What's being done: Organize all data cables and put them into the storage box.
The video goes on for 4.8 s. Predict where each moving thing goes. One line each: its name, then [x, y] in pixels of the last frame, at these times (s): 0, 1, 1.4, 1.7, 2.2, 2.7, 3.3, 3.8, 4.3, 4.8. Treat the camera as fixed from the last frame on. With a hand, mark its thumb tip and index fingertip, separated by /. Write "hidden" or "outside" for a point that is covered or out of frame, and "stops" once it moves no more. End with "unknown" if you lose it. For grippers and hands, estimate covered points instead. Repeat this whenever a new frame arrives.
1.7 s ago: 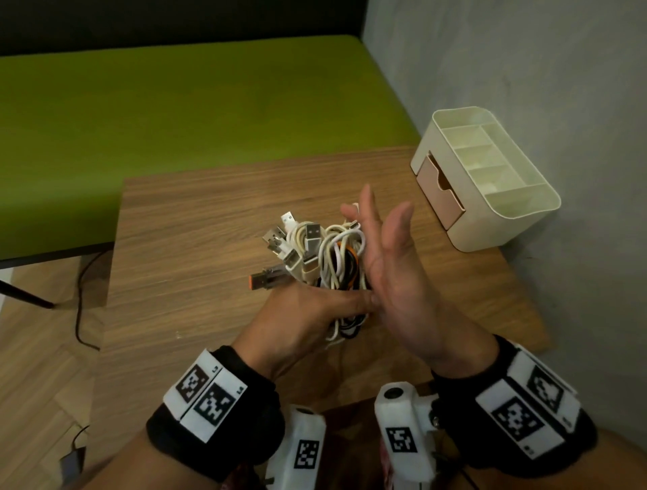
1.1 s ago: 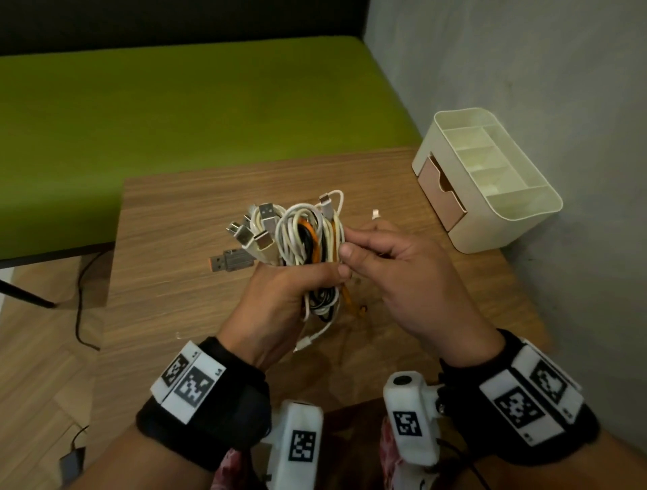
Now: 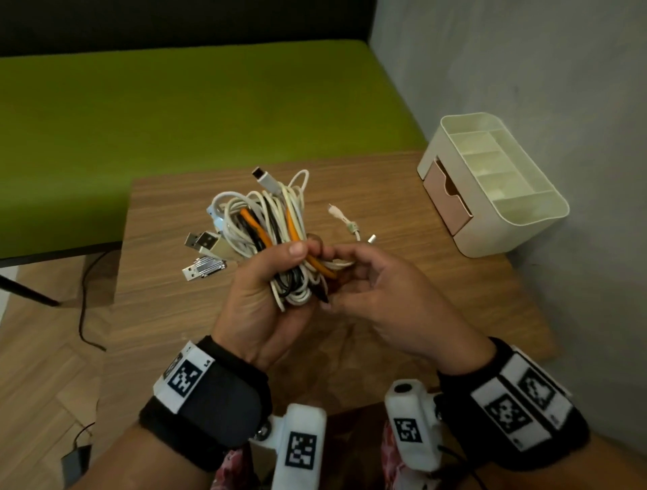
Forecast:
bundle of white, black and orange data cables: [271, 234] [286, 239] [302, 244] [304, 243] [319, 252] [316, 257] [313, 257] [337, 257] [344, 257] [318, 250]
left hand: [314, 253]/[317, 251] [330, 263]/[337, 250] [350, 273]/[349, 249] [349, 271]/[345, 251] [356, 271]/[354, 243] [362, 283]/[366, 253] [361, 284]/[366, 265] [360, 284]/[374, 277] [375, 312]/[383, 284] [350, 280]/[352, 262]
right hand: [323, 311]/[318, 255] [341, 255]/[332, 245] [350, 262]/[355, 243] [365, 256]/[382, 230] [362, 256]/[364, 215] [357, 256]/[354, 224] [348, 257]/[332, 230] [316, 286]/[326, 261] [330, 255]/[327, 256] [364, 238]/[343, 228]

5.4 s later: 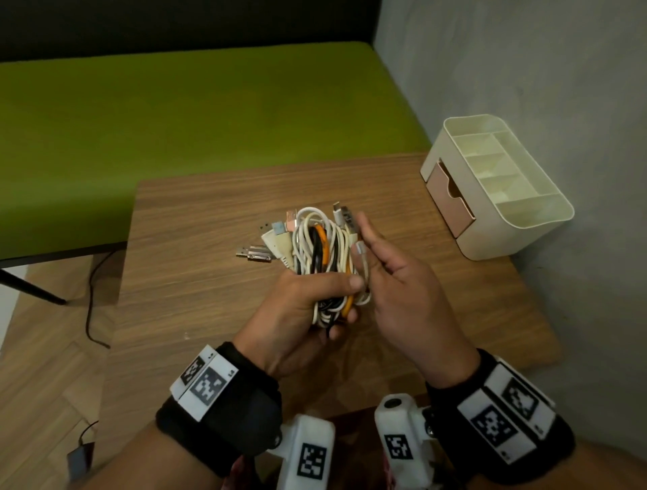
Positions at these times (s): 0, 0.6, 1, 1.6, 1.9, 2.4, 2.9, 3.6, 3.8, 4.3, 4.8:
bundle of white, black and orange data cables: [318, 256] [277, 234] [308, 244] [302, 241] [314, 250] [310, 249] [329, 261] [333, 261] [334, 261] [334, 260] [327, 255]
cream storage box with compartments: [495, 188] [495, 188] [495, 188] [495, 188] [495, 188] [495, 188] [502, 181] [464, 189] [380, 204] [388, 204] [385, 212]
small pink drawer: [450, 200] [450, 200] [450, 200] [450, 200] [450, 200] [450, 200] [450, 200] [421, 213] [390, 256] [395, 257] [385, 266]
left hand: [368, 287]/[364, 273] [320, 250]/[318, 247] [348, 271]/[349, 247] [344, 273]/[344, 250] [359, 289]/[361, 261] [354, 282]/[350, 262] [358, 296]/[354, 280] [364, 299]/[362, 281] [364, 300]/[363, 277] [364, 300]/[365, 274] [358, 297]/[358, 268]
right hand: [356, 246]/[355, 209] [339, 272]/[330, 249] [351, 254]/[350, 231] [355, 254]/[354, 224] [359, 264]/[362, 252] [347, 256]/[369, 268] [466, 217]/[495, 191] [457, 218]/[461, 227] [421, 234]/[425, 243] [406, 246]/[407, 219] [394, 260]/[395, 255]

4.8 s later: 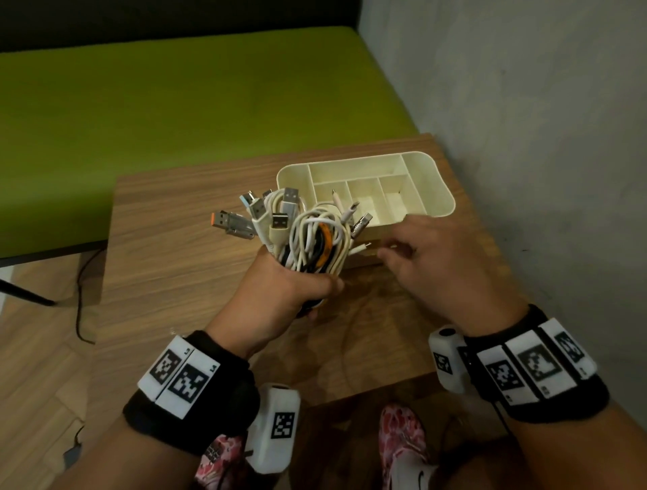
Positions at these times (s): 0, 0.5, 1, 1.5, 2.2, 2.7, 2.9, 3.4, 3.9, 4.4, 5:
bundle of white, black and orange data cables: [308, 242] [304, 240] [284, 225] [301, 230] [349, 251] [359, 253] [360, 253] [348, 254] stops
small pink drawer: [368, 253] [361, 256] [347, 254] [348, 271] [360, 259] stops
left hand: [341, 283]/[339, 254] [338, 279]/[337, 252] [320, 265]/[317, 248] [322, 278]/[326, 238] [355, 288]/[345, 251] [338, 294]/[326, 283] [341, 294]/[336, 281] [331, 296]/[348, 263] [337, 296]/[343, 254] [334, 278]/[331, 255] [354, 311]/[352, 199]
right hand: [378, 246]/[379, 241] [376, 246]/[376, 242] [375, 264]/[372, 260] [377, 295]/[374, 289] [356, 288]/[343, 247] [359, 284]/[350, 234] [355, 285]/[350, 223] [338, 282]/[336, 223] [337, 282]/[355, 222] [345, 255]/[349, 250] [350, 242]/[351, 246]

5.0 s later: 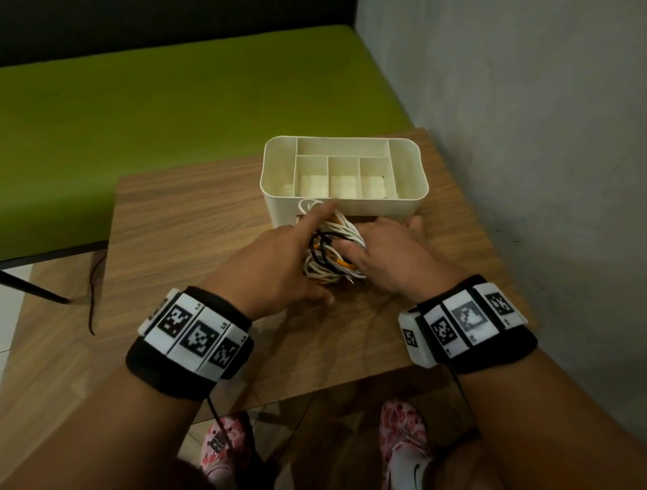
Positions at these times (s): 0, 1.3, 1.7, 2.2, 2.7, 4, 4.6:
bundle of white, black and orange data cables: [332, 247] [327, 233] [338, 237] [339, 229] [330, 234] stops
left hand: [336, 300]/[333, 192] [321, 279]/[328, 239] [333, 259]/[333, 234] [338, 240]/[329, 241] [307, 266]/[320, 242] [312, 255]/[320, 229] [317, 237]/[309, 222]
right hand: [334, 234]/[338, 239] [333, 247]/[325, 224] [354, 256]/[346, 239] [340, 277]/[338, 252] [340, 264]/[327, 246] [343, 272]/[313, 250] [343, 271]/[314, 252]

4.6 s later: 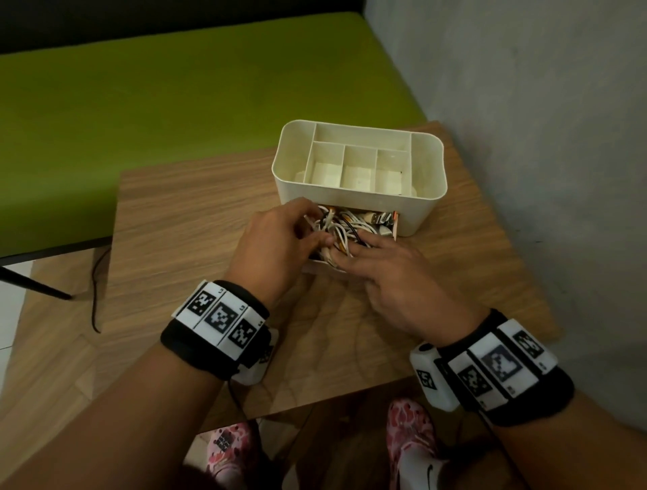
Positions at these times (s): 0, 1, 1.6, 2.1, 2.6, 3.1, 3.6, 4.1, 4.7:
bundle of white, black and orange data cables: [347, 230] [344, 225] [353, 235] [355, 247] [339, 235] [328, 232] [341, 235] stops
cream storage box with compartments: [359, 175] [359, 175] [356, 170] [354, 198] [356, 187] stops
small pink drawer: [350, 242] [350, 242] [350, 242] [355, 260] [333, 253] [340, 250] stops
left hand: [332, 238]/[324, 222] [327, 270]/[328, 247] [327, 250]/[339, 225] [324, 251]/[324, 251] [313, 240]/[328, 230] [307, 244]/[312, 235] [323, 243]/[322, 228] [329, 240]/[335, 235] [319, 269]/[331, 245]
right hand: [360, 274]/[328, 253] [334, 261]/[322, 225] [389, 201]/[383, 177] [391, 228]/[375, 214] [370, 272]/[344, 248] [339, 276]/[319, 243] [341, 268]/[332, 241] [336, 254]/[329, 247] [352, 264]/[331, 239]

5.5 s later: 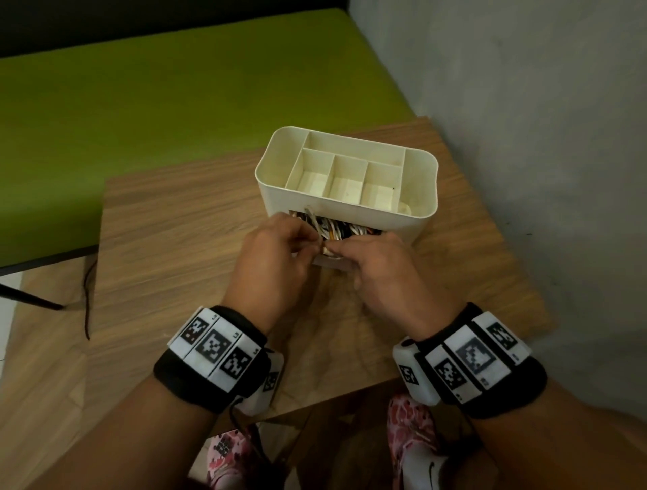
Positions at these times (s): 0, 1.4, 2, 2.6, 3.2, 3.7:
bundle of white, black and orange data cables: [334, 232] [337, 233] [341, 250] [328, 248] [333, 247] [339, 247]
cream storage box with compartments: [347, 184] [347, 184] [328, 195] [339, 196] [334, 196] [329, 197]
left hand: [317, 245]/[320, 240] [327, 264]/[322, 230] [308, 250]/[304, 255] [322, 257]/[308, 163] [319, 253]/[324, 163] [317, 247]/[318, 169]
right hand: [347, 265]/[319, 245] [338, 262]/[321, 252] [361, 233]/[336, 215] [345, 251]/[327, 212] [337, 260]/[336, 209] [340, 254]/[337, 207]

